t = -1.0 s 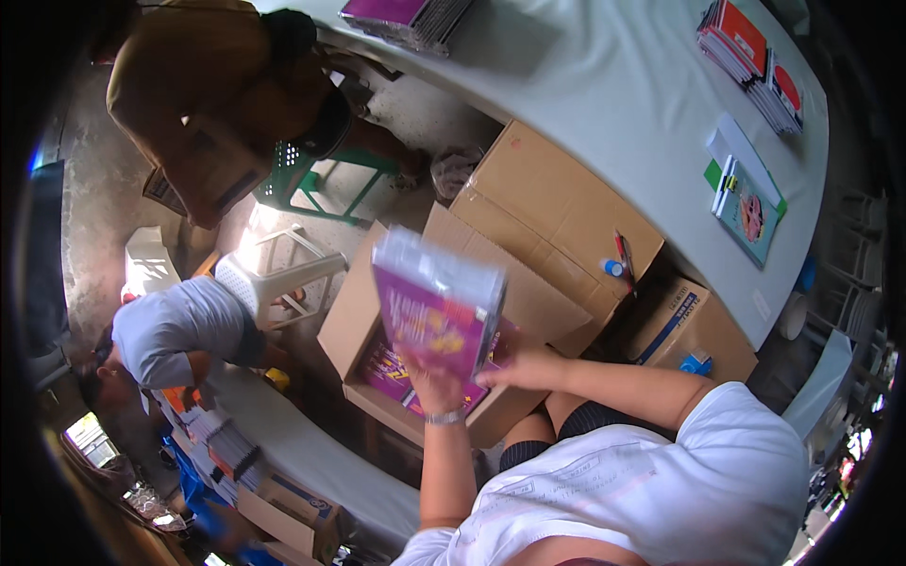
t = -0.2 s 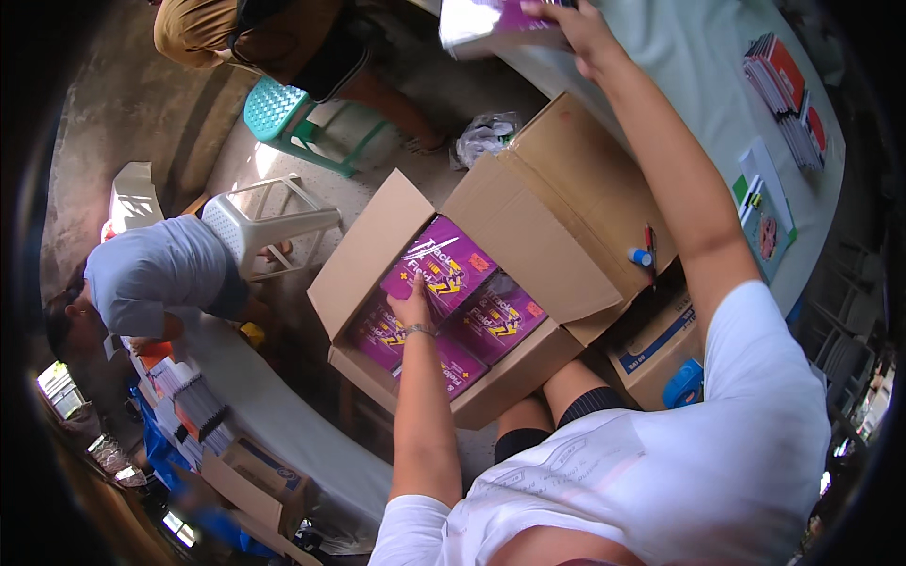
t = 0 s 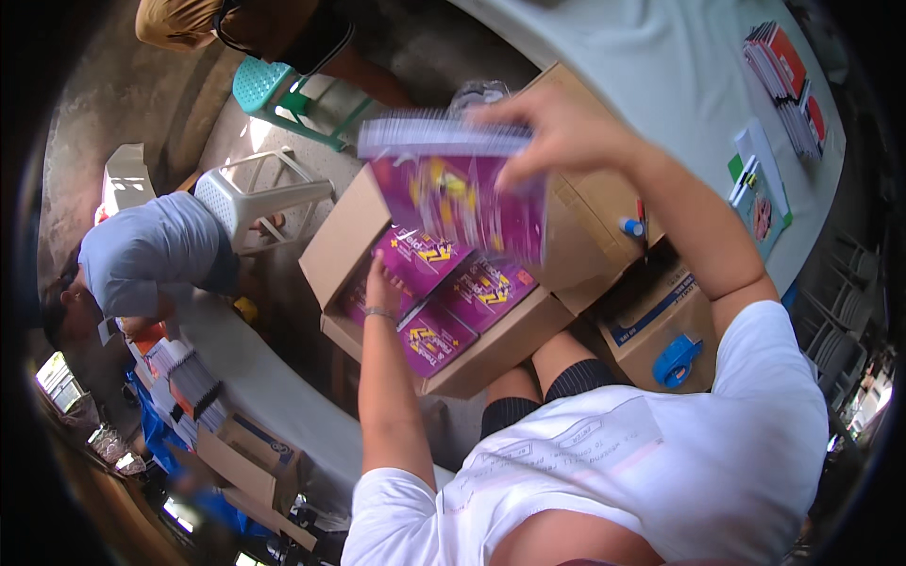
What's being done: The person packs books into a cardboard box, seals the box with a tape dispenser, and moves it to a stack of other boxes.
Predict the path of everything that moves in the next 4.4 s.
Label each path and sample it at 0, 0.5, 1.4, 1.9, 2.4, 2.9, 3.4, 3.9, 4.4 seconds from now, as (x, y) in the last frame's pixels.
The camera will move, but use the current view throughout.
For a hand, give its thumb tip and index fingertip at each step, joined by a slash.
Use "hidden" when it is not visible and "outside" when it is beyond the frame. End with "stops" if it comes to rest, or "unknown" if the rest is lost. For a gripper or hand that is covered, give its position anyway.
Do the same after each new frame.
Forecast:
cardboard box for books: (442, 294) (442, 294) (442, 294) (442, 294) (442, 294) (442, 294) (443, 285) (452, 267) (462, 289)
bundle of purple notebooks: (420, 258) (440, 230) stops
bundle of purple notebooks: (460, 184) (494, 292) stops
bundle of purple notebooks: hidden hidden (424, 218) (375, 300) (379, 289) (383, 309) stops
bundle of purple notebooks: hidden hidden outside outside (633, 27) (507, 353) (427, 355) (457, 340) (457, 340)
left hand: (378, 251)/(389, 255) (460, 291)/(441, 294) (374, 278)/(388, 249) (367, 342)/(374, 323) (382, 305)/(406, 307) (371, 320)/(385, 328) (340, 356)/(359, 338) (365, 279)/(349, 253) (361, 325)/(362, 291)
right hand: (509, 184)/(476, 128) (494, 20)/(507, 17) (445, 68)/(426, 45) (582, 14)/outside (660, 49)/(669, 52) (535, 350)/(552, 318) (417, 357)/(414, 333) (586, 299)/(580, 255) (571, 350)/(570, 328)

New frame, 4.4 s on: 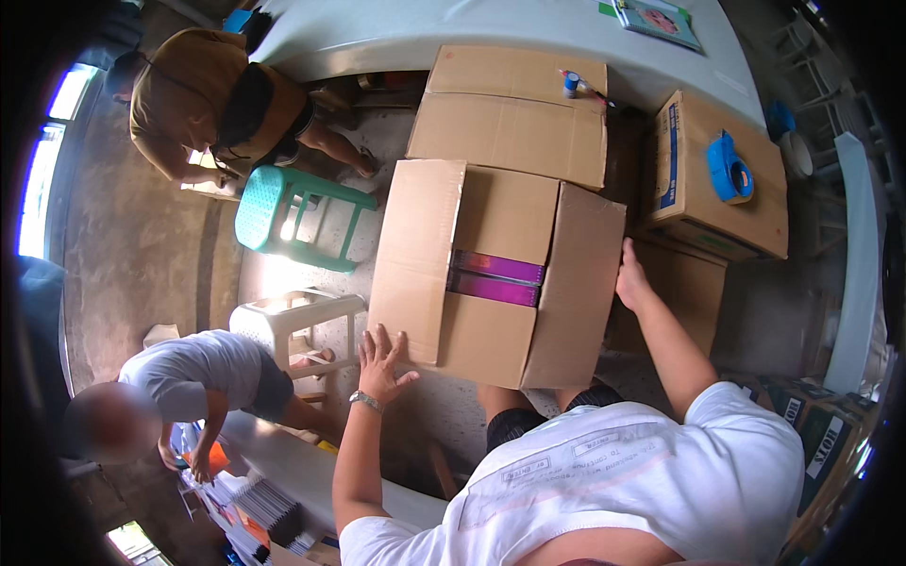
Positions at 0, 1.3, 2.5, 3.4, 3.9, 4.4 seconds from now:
cardboard box for books: (493, 272) (466, 287) stops
blue tape dispenser: (728, 167) (728, 167) (529, 279) (439, 279) (440, 219) (442, 228)
left hand: (418, 371)/(401, 335) (412, 300)/(377, 272) (474, 287)/(488, 258) (460, 239)/(462, 244) (471, 189)/(464, 183) (407, 319)/(385, 299)
right hand: (628, 240)/(616, 235) (501, 278)/(526, 216) (523, 315)/(563, 269) (449, 314)/(457, 270) (438, 242)/(457, 204) (442, 238)/(457, 197)

